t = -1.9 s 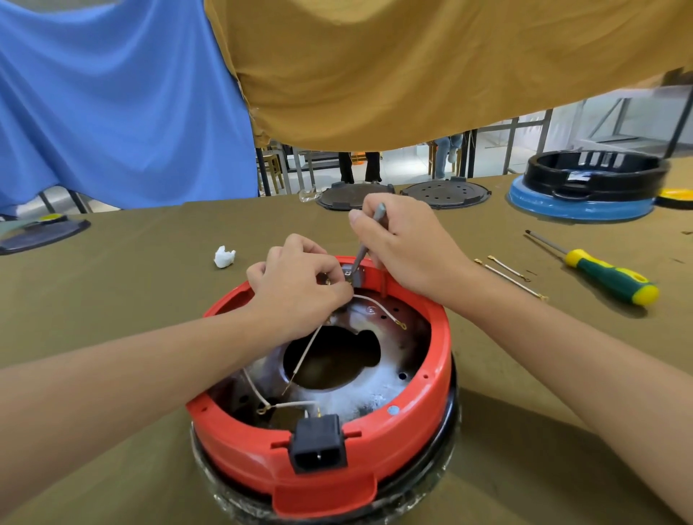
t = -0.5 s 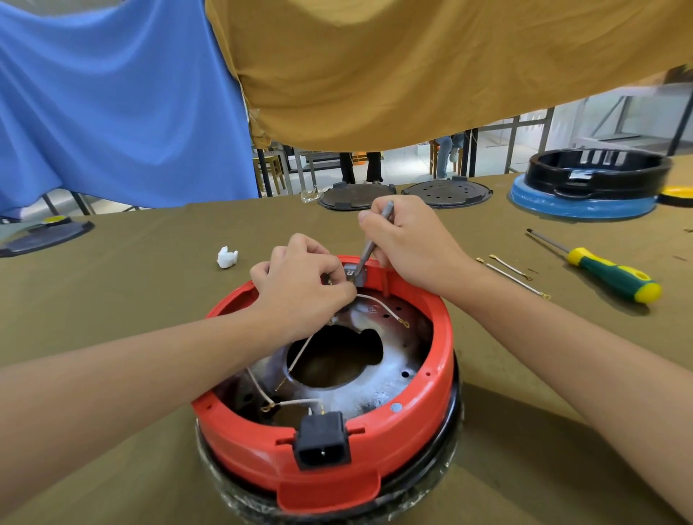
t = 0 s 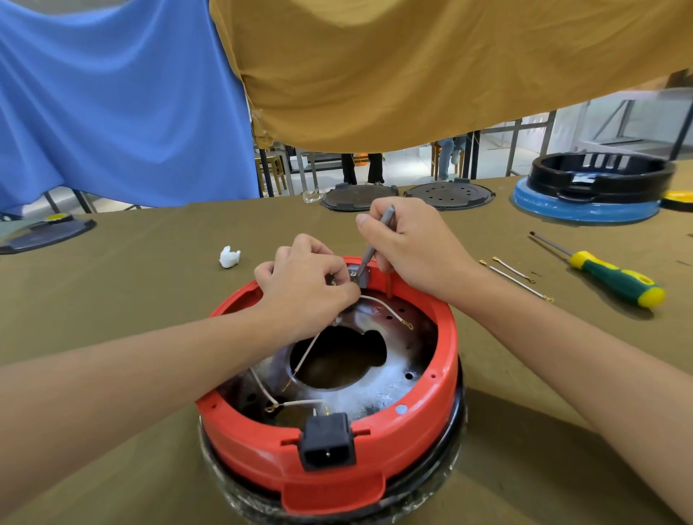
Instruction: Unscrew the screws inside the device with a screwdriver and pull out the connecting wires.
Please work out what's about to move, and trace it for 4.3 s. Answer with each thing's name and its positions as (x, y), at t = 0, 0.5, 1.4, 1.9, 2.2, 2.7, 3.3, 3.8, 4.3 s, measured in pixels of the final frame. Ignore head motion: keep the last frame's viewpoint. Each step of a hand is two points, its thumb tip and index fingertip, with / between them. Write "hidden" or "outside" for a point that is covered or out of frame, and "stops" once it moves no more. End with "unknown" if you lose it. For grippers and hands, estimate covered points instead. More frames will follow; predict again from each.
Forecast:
small gray screwdriver: (374, 244) (375, 244) (377, 242) (378, 241) (377, 244) (380, 246) (401, 233) stops
long white wire with brass terminals: (310, 349) (310, 349) (312, 348) (311, 350) (310, 351) (308, 349) (351, 296) (366, 274) (387, 309)
left hand: (351, 282)/(345, 293) (351, 282)/(345, 293) (352, 285)/(346, 295) (351, 286)/(344, 296) (351, 288)/(343, 298) (350, 291)/(343, 300) (381, 312)/(379, 310) (374, 285)/(374, 286) (377, 299)/(386, 298)
right hand: (362, 215)/(385, 243) (363, 214)/(383, 243) (364, 216)/(380, 245) (363, 214)/(382, 244) (367, 216)/(385, 245) (370, 217)/(388, 247) (394, 198)/(395, 235) (392, 201)/(398, 238) (386, 204)/(394, 242)

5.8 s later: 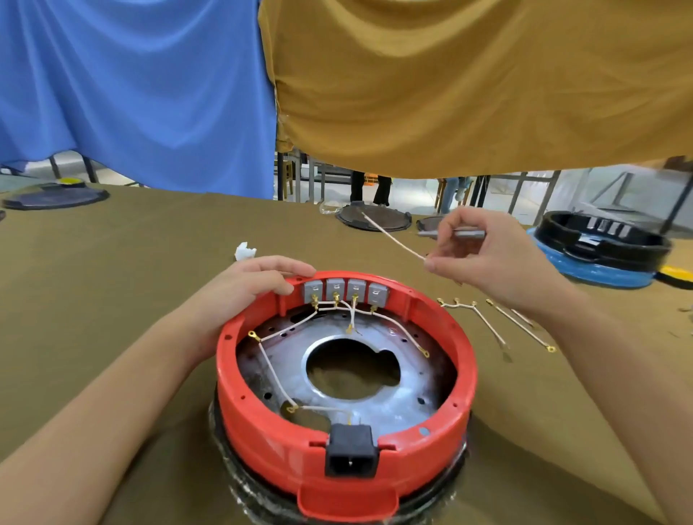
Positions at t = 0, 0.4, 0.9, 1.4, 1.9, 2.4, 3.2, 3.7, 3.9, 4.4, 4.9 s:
small gray screwdriver: (452, 234) (492, 240) (419, 247) (402, 266) (398, 271) (396, 275) (386, 277) stops
long white wire with brass terminals: (394, 238) (460, 309) stops
short white wire with brass terminals: (353, 315) (353, 315) (353, 315) (353, 315) (353, 315) (360, 329) stops
left hand: (289, 292)/(317, 278) (289, 292)/(317, 279) (293, 302)/(325, 280) (344, 286)/(355, 276) (347, 318)/(361, 308) (358, 342)/(365, 333) (350, 336)/(359, 329) stops
right hand: (426, 267)/(441, 250) (467, 244)/(468, 255) (410, 243)/(398, 248) (378, 277)/(387, 276) (388, 257)/(387, 274) (389, 255)/(389, 276) (376, 262)/(379, 281) (373, 265)/(374, 282) (377, 254)/(381, 276) (378, 254)/(379, 276) (372, 260)/(374, 277)

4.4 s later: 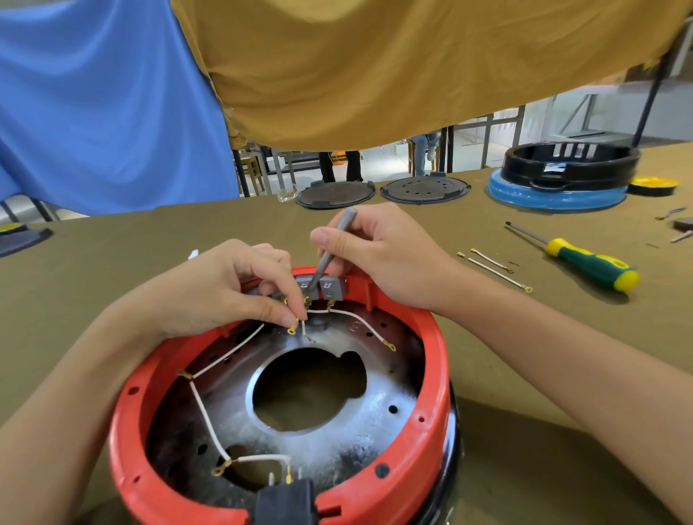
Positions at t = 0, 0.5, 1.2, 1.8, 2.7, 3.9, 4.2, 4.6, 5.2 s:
small gray screwdriver: (329, 252) (326, 255) (330, 253) (339, 224) (351, 197) (367, 199) (340, 239) (342, 243) (328, 258)
red round appliance housing: (285, 405) (285, 405) (285, 405) (285, 405) (285, 405) (317, 404) (318, 414) (315, 407) (313, 415)
short white wire with brass terminals: (299, 316) (296, 316) (296, 318) (271, 258) (302, 241) hidden hidden hidden hidden
left hand: (300, 329)/(307, 319) (301, 329)/(308, 318) (298, 330)/(306, 320) (275, 257)/(272, 258) (293, 268)/(304, 257) (281, 291)/(298, 268) (272, 297)/(295, 273) (281, 292)/(287, 274) (307, 308)/(311, 304)
right hand: (316, 230)/(326, 254) (310, 239)/(319, 257) (316, 228)/(325, 254) (331, 200)/(321, 227) (323, 228)/(331, 206) (368, 173)/(345, 201) (331, 222)/(328, 243) (323, 225)/(332, 248) (304, 258)/(311, 271)

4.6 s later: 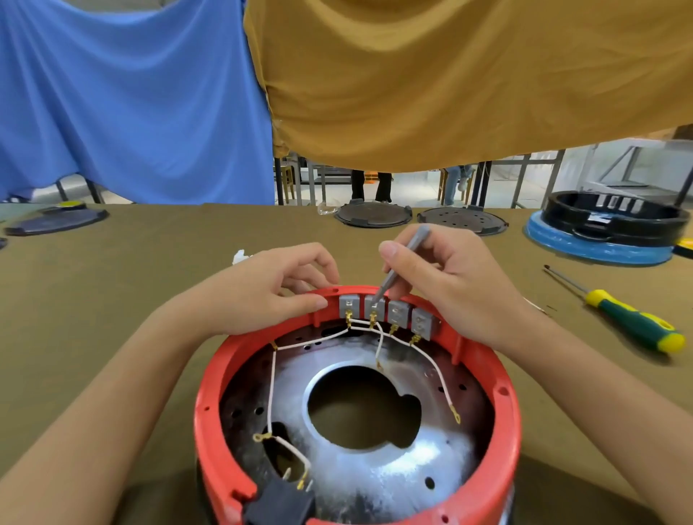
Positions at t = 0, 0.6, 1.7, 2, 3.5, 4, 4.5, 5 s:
small gray screwdriver: (398, 266) (384, 278) (382, 275) (381, 279) (382, 274) (383, 276) (382, 274) (386, 266)
left hand: (330, 302)/(339, 286) (353, 321)/(358, 318) (353, 320)/(360, 320) (359, 323)/(359, 321) unknown
right hand: (384, 247)/(387, 269) (362, 275)/(365, 288) (365, 264)/(368, 279) (361, 268)/(368, 288) (369, 258)/(372, 278) stops

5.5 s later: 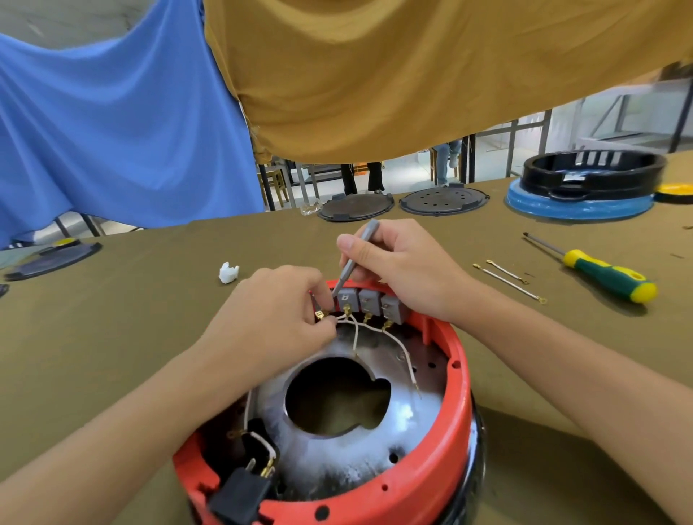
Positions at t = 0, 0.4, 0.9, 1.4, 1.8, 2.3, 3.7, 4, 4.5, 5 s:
small gray screwdriver: (354, 260) (362, 257) (364, 259) (352, 272) (351, 274) (354, 267) (356, 265) (355, 275) (366, 226) (365, 226)
bent two-branch white wire: (353, 322) (353, 322) (353, 322) (342, 329) (342, 328) (342, 329) (340, 332) (339, 333) (340, 285) (350, 267)
left hand: (331, 315)/(326, 310) (271, 309)/(314, 290) (339, 332)/(332, 321) (338, 321)/(333, 325) (337, 323)/(330, 327) (337, 324)/(329, 328) (334, 328)/(329, 331) (331, 330)/(329, 333) (332, 278)/(331, 282) (318, 263)/(320, 265)
right hand: (339, 239)/(345, 265) (347, 237)/(352, 261) (347, 241)/(353, 264) (334, 255)/(343, 278) (331, 261)/(341, 280) (335, 249)/(345, 272) (336, 246)/(348, 271) (333, 251)/(347, 278) (338, 239)/(347, 238) (344, 249)/(352, 233)

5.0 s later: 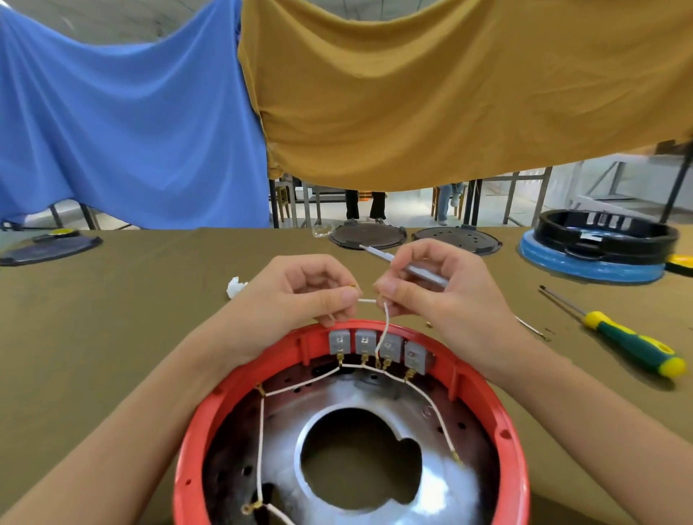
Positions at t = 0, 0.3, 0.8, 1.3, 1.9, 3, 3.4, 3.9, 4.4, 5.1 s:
small gray screwdriver: (406, 266) (402, 269) (476, 262) (511, 266) (431, 261) (401, 308) (397, 312) (378, 301) (382, 305) (382, 307)
red round appliance housing: (352, 461) (352, 461) (352, 461) (352, 461) (362, 443) (384, 451) (376, 452) stops
bent two-branch white wire: (384, 306) (383, 311) (467, 288) (475, 326) hidden hidden hidden hidden hidden hidden
left hand: (354, 298)/(353, 300) (355, 289)/(354, 305) (336, 330)/(354, 316) (331, 335)/(346, 311) (307, 330)/(329, 309) (347, 361)/(356, 353) (367, 361)/(361, 363) stops
right hand: (381, 287)/(392, 271) (378, 291)/(387, 277) (455, 278)/(463, 265) (488, 270)/(489, 267) (435, 246)/(410, 260) (374, 314)/(379, 322) (374, 315)/(379, 325) (359, 289)/(376, 309) (357, 300)/(374, 320) (361, 304)/(373, 321)

